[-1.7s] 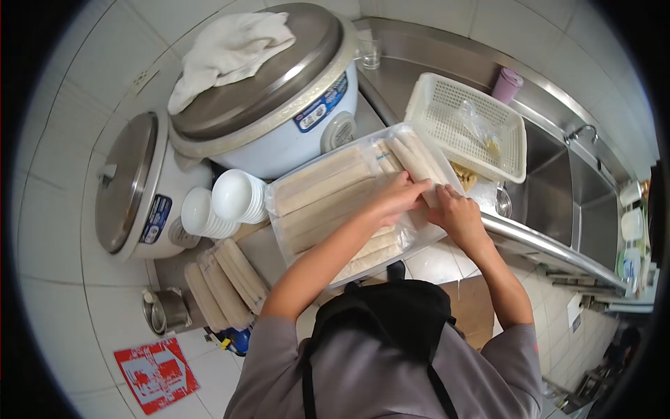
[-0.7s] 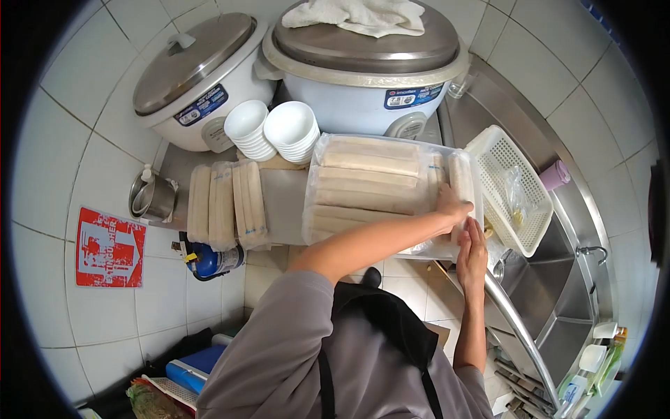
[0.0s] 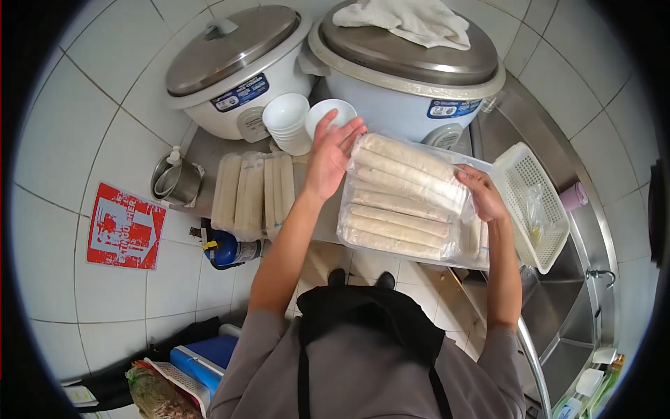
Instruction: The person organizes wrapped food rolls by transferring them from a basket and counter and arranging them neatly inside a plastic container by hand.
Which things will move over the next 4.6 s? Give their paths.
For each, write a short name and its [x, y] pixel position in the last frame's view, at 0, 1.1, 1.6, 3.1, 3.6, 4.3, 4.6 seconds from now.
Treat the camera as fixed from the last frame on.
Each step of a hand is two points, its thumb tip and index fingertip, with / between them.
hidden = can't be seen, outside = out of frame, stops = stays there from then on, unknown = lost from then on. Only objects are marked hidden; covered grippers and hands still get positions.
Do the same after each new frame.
plastic-wrapped pack of rolls: [278, 193] [278, 193] [281, 193] [490, 220] stops
left hand: [335, 127]/[339, 110] [383, 152]/[382, 135] [261, 204]/[256, 196] [498, 200]/[508, 196] [504, 209]/[510, 200] [499, 212]/[507, 200] [490, 210]/[504, 187]
right hand: [458, 175]/[448, 169] [439, 146]/[441, 143] [288, 209]/[290, 194] [514, 233]/[510, 233] [508, 228]/[507, 239] [486, 251]/[505, 243] [477, 252]/[500, 232]

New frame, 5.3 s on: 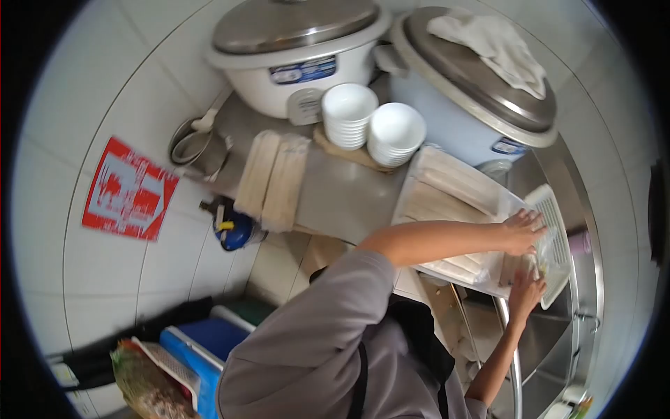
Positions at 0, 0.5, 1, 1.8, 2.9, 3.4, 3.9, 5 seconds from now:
plastic-wrapped pack of rolls: [286, 182] [287, 177] [289, 174] [344, 179] [453, 214] stops
plastic-wrapped pack of rolls: [256, 174] [256, 174] [256, 174] [256, 174] [256, 174] [265, 172] [361, 174] [516, 240]
left hand: [533, 251]/[542, 226] [277, 198]/[275, 186] [279, 198]/[278, 185] [350, 200]/[357, 181] [338, 180]/[324, 155] [265, 173]/[251, 173] [355, 198]/[356, 175] [443, 238]/[456, 209]
right hand: [522, 271]/[537, 258] [290, 194]/[305, 185] [284, 184]/[292, 187] [384, 210]/[391, 185] [465, 243]/[472, 227] [267, 177]/[275, 175] [379, 222]/[382, 197] [504, 252]/[513, 243]

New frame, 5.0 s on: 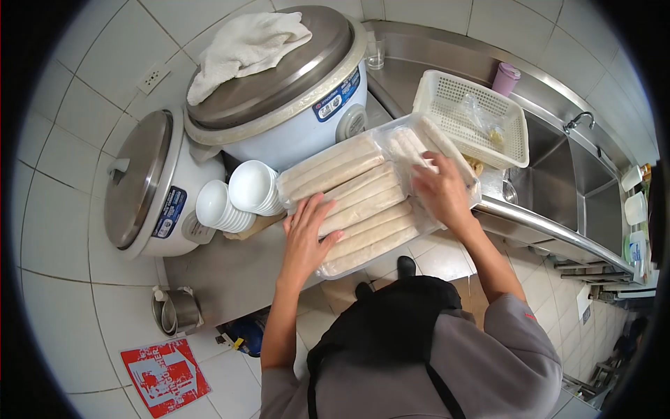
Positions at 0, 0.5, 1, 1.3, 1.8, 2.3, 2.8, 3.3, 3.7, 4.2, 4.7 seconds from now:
clear plastic bag with yellow food: [482, 119] [482, 119] [482, 119] [482, 119] [482, 119] [482, 119] [477, 124] [476, 151] [460, 186] [390, 217] [416, 182]
left hand: [344, 235]/[331, 204] [341, 235]/[331, 205] [337, 231]/[325, 201] [335, 235]/[325, 206] [449, 217]/[453, 193] [452, 211]/[452, 186] [433, 246]/[435, 221] [493, 212]/[484, 158] [476, 240]/[465, 207] [390, 214]/[365, 200] [425, 198]/[414, 172]
right hand: [415, 184]/[416, 168] [385, 214]/[380, 174] [393, 207]/[390, 170] [475, 164]/[481, 146] [475, 170]/[471, 158] [473, 170]/[468, 160] [489, 146]/[484, 131] [493, 199]/[485, 153] [468, 233]/[464, 154] [402, 223]/[398, 203] [418, 163]/[413, 154]

